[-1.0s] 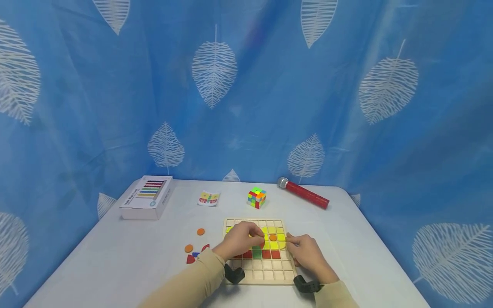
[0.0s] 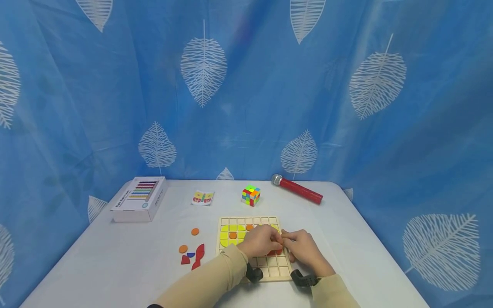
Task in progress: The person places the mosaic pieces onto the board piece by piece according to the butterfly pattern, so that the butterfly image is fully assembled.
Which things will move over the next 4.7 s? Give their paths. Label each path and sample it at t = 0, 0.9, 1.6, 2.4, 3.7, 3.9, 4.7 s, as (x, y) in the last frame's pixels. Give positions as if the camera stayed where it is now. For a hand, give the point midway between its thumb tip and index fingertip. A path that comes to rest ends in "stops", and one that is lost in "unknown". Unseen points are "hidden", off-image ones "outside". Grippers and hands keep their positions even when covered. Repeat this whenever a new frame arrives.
red quarter-circle mosaic piece: (185, 260) (185, 260) (185, 260) (185, 260) (186, 258) (187, 259) (214, 257)
left hand: (283, 247) (283, 249) (281, 247) (277, 248) (187, 259) (186, 260) (212, 258)

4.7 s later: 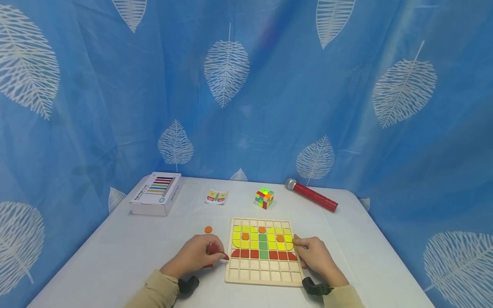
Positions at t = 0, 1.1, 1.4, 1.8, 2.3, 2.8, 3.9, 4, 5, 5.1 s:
red quarter-circle mosaic piece: (226, 257) (234, 263) stops
orange round mosaic piece: (208, 229) (208, 229) (208, 229) (208, 229) (208, 229) (209, 229) (243, 263) stops
left hand: (224, 257) (234, 268) (236, 267) (233, 257) (208, 229) (210, 231) (246, 263) (246, 264) (209, 241) (212, 244)

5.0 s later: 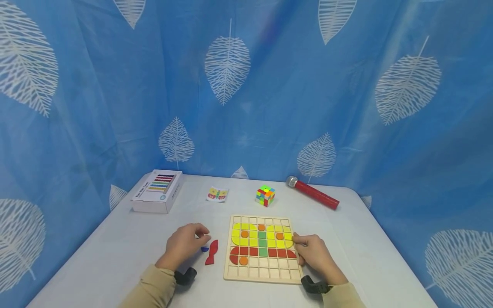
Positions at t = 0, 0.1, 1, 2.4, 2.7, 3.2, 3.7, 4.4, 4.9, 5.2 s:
red quarter-circle mosaic piece: (214, 243) (214, 243) (224, 243) (253, 263) (254, 265) (257, 261) (254, 260) stops
left hand: (209, 239) (213, 242) (226, 247) (262, 269) (261, 273) (260, 267) (261, 266) (258, 264) (206, 249) (204, 253)

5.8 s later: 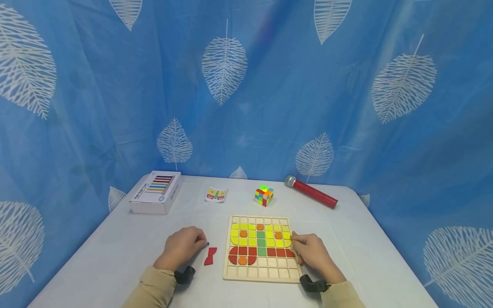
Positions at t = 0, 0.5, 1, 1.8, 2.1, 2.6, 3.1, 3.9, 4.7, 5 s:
blue semicircle mosaic piece: (207, 243) (235, 252) (264, 261) stops
red quarter-circle mosaic piece: (212, 251) (212, 251) (212, 251) (212, 251) (212, 251) (212, 251) (212, 251) (212, 250) (215, 243) (222, 243)
left hand: (207, 247) (255, 262) (265, 265) (265, 263) (257, 256) (193, 241) (205, 246) (215, 254) (217, 249) (225, 247)

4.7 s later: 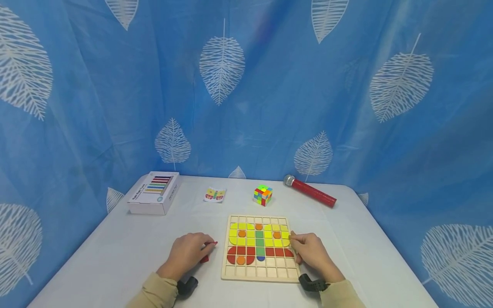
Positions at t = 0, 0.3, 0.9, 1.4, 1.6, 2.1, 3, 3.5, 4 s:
red quarter-circle mosaic piece: (213, 243) (221, 243) (254, 253) (269, 264) (270, 263) stops
left hand: (215, 249) (223, 247) (256, 258) (273, 269) (272, 268) (273, 266) (231, 239) (196, 241) (198, 243)

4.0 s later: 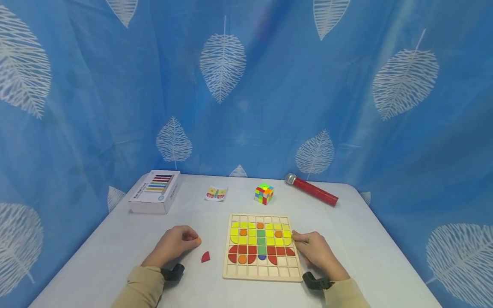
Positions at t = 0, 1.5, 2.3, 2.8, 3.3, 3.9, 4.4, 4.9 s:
orange round mosaic piece: (198, 240) (226, 242) (281, 259) stops
red quarter-circle mosaic piece: (206, 257) (206, 257) (206, 257) (206, 257) (206, 257) (206, 255) (210, 254) (228, 248)
left hand: (199, 243) (227, 243) (283, 259) (282, 259) (213, 251) (207, 259) (211, 259) (228, 252)

